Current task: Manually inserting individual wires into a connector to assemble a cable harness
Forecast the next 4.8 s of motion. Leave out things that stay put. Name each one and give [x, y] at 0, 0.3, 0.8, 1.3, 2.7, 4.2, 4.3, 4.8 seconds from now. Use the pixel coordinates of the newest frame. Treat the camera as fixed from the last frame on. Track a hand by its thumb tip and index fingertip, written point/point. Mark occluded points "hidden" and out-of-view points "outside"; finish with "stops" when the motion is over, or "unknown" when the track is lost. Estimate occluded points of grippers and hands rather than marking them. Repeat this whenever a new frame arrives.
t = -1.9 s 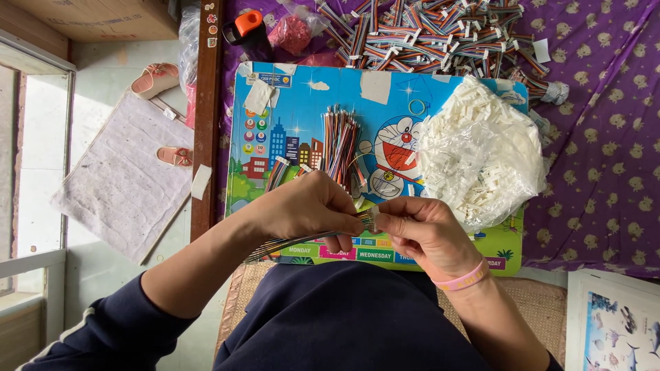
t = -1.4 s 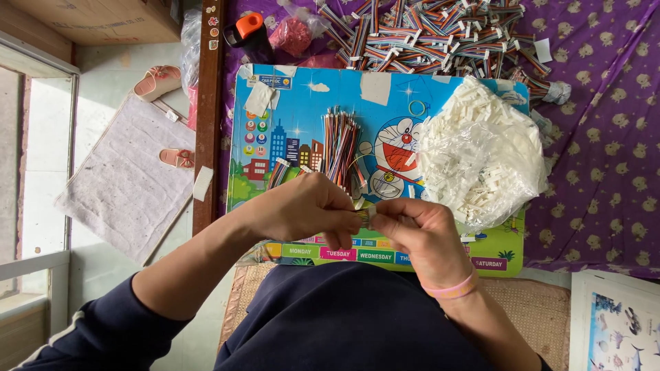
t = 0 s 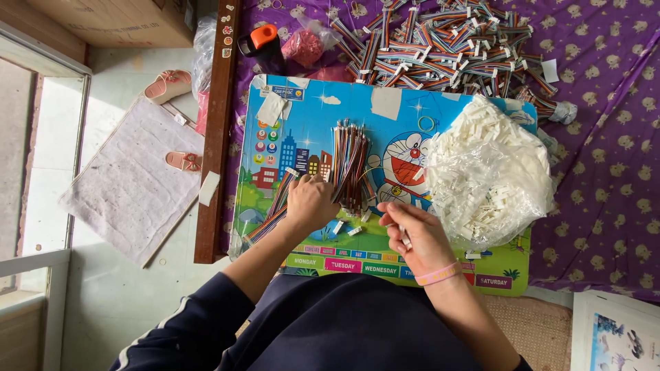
multicolored ribbon cable: hidden hidden [375, 172] [351, 200] [335, 256] [325, 261] [329, 262] [320, 252]
white plastic connector: [406, 241] hidden hidden hidden hidden [383, 228] [376, 229] [384, 234]
left hand: [337, 207]/[327, 200] [351, 208]/[350, 205] [381, 217]/[385, 237] [352, 146]/[365, 150] [386, 225]/[380, 236] [378, 255]/[376, 262] [385, 257]/[382, 265] [376, 252]/[372, 259]
right hand: [389, 207]/[381, 205] [360, 201]/[346, 218] [375, 231]/[369, 241] [370, 256]/[353, 253] [377, 196]/[370, 205] [384, 238]/[373, 208] [383, 237]/[373, 221] [397, 240]/[384, 233]

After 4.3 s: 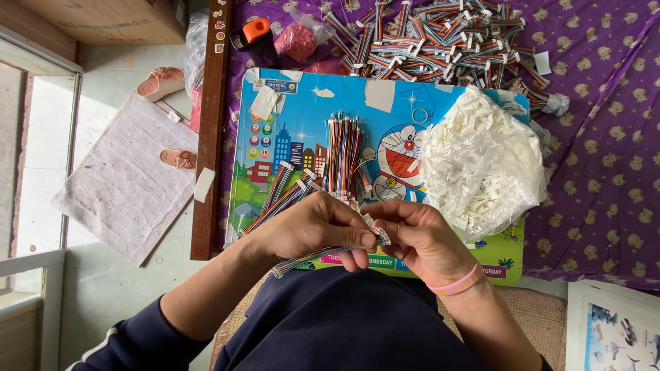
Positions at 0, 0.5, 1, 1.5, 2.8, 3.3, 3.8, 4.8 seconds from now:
multicolored ribbon cable: [322, 253] [313, 241] [309, 226] [306, 226] [353, 205] [286, 208] stops
white plastic connector: [369, 221] [377, 225] [375, 223] [373, 221] [364, 212] [313, 186] hidden hidden
left hand: [376, 244]/[374, 252] [368, 240]/[364, 247] [360, 227]/[355, 239] [358, 224]/[357, 238] [355, 209]/[345, 230] [301, 194]/[294, 192] [325, 183]/[321, 180] [377, 197]/[359, 219]
right hand: [375, 226]/[365, 212] [389, 229]/[376, 222] [382, 224]/[370, 216] [375, 220]/[367, 211] [367, 210]/[362, 205] [390, 196]/[383, 193] [379, 198]/[369, 196] [367, 213]/[364, 227]

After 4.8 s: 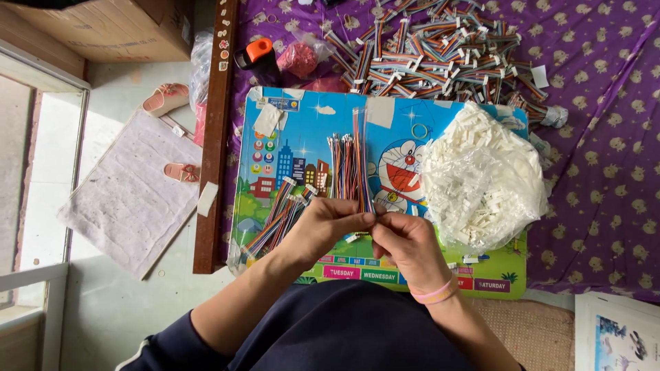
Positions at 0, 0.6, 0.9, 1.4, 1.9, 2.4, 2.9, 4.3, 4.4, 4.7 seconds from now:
multicolored ribbon cable: [361, 170] [342, 201] [341, 234] [342, 256] [337, 254] [329, 256] [327, 257] [322, 265] [323, 265] [313, 257]
left hand: [381, 213]/[363, 235] [337, 162]/[349, 171] [367, 195]/[376, 202] [380, 231]/[377, 243] [378, 226]/[376, 239] [370, 227]/[366, 240] [370, 229]/[367, 237] [368, 258]/[369, 263] [368, 260]/[371, 265] [361, 256]/[362, 261]
right hand: [370, 227]/[367, 242] [358, 255]/[375, 274] [396, 208]/[402, 251] [379, 209]/[371, 205] [378, 204]/[368, 209] [369, 195]/[375, 231] [372, 196]/[360, 227] [376, 242]/[363, 227] [376, 247]/[365, 232] [385, 242]/[373, 232]

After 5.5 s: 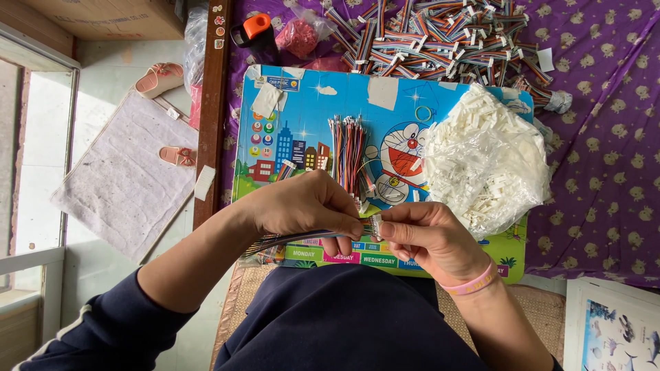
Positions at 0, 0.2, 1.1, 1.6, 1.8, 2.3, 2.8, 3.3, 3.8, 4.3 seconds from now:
multicolored ribbon cable: [309, 235] [310, 235] [304, 241] [302, 243] [292, 250] [287, 259] [358, 228] [359, 221] [308, 243] [339, 233]
left hand: [364, 237]/[366, 239] [365, 235]/[367, 237] [359, 235]/[359, 240] [362, 233]/[358, 243] [361, 229]/[353, 243] [364, 234]/[355, 251] [359, 225]/[351, 246] [359, 218]/[356, 235] [360, 228]/[352, 248] [364, 217]/[353, 242]
right hand: [383, 229]/[374, 222] [383, 224]/[374, 220] [376, 230]/[371, 226] [376, 231]/[372, 226] [372, 226]/[368, 222] [373, 226]/[370, 218] [365, 231]/[364, 225] [371, 225]/[366, 218] [368, 230]/[365, 226] [366, 220]/[365, 213]

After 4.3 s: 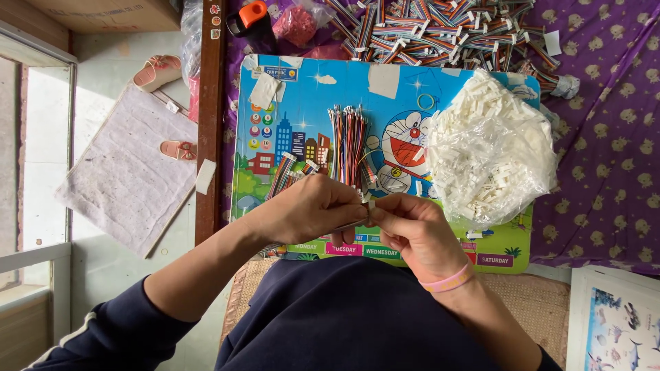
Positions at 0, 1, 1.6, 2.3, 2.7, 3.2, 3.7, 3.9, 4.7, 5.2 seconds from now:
multicolored ribbon cable: [340, 227] [356, 209] [355, 205] [368, 198] [358, 203] [358, 203] hidden hidden hidden hidden
multicolored ribbon cable: hidden hidden hidden hidden hidden hidden hidden hidden [362, 141] [345, 168]
white plastic connector: [370, 211] [379, 203] [381, 200] [377, 194] [368, 202] [362, 198] hidden hidden hidden hidden
left hand: [365, 210]/[354, 236] [361, 205]/[357, 214] [366, 202]/[359, 208] [362, 200]/[356, 206] [353, 201]/[353, 220] [358, 203]/[351, 215] [322, 186]/[316, 181] [354, 188]/[333, 190] [383, 181]/[367, 204] [343, 118]/[357, 128]
right hand: [368, 213]/[367, 206] [384, 206]/[380, 200] [383, 206]/[378, 199] [378, 200]/[375, 194] [370, 203]/[366, 198] [363, 203]/[360, 197] [354, 217]/[353, 215] [361, 210]/[363, 213] [376, 200]/[373, 211] [367, 231]/[351, 229]

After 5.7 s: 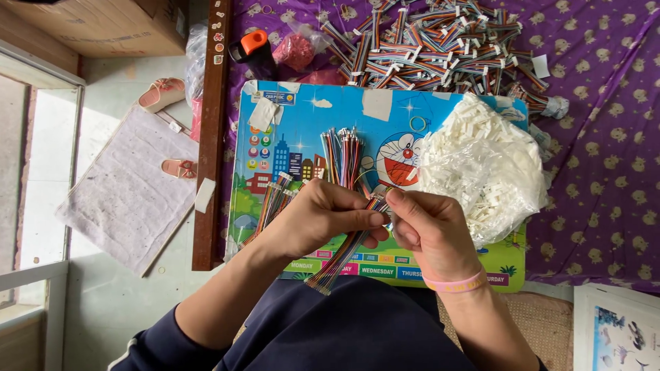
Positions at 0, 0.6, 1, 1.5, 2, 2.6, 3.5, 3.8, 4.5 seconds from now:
multicolored ribbon cable: [348, 245] [340, 240] [326, 250] [326, 256] [317, 257] [314, 257] [312, 253] [306, 253] [356, 236]
white plastic connector: hidden hidden hidden hidden [385, 234] [383, 238] [376, 235] [374, 232] [367, 230]
left hand: [386, 221]/[382, 236] [379, 211]/[378, 226] [368, 232]/[369, 241] [371, 247]/[375, 251] [366, 252]/[365, 256] [369, 257]/[368, 261] [363, 250]/[361, 253] [363, 245]/[360, 250] [354, 241]/[349, 258]
right hand: [392, 193]/[392, 223] [394, 190]/[373, 183] [384, 225]/[373, 200] [385, 228]/[369, 221] [393, 237]/[380, 227] [390, 244]/[377, 234] [380, 237]/[375, 232] [378, 233]/[373, 228] [364, 237]/[363, 232]

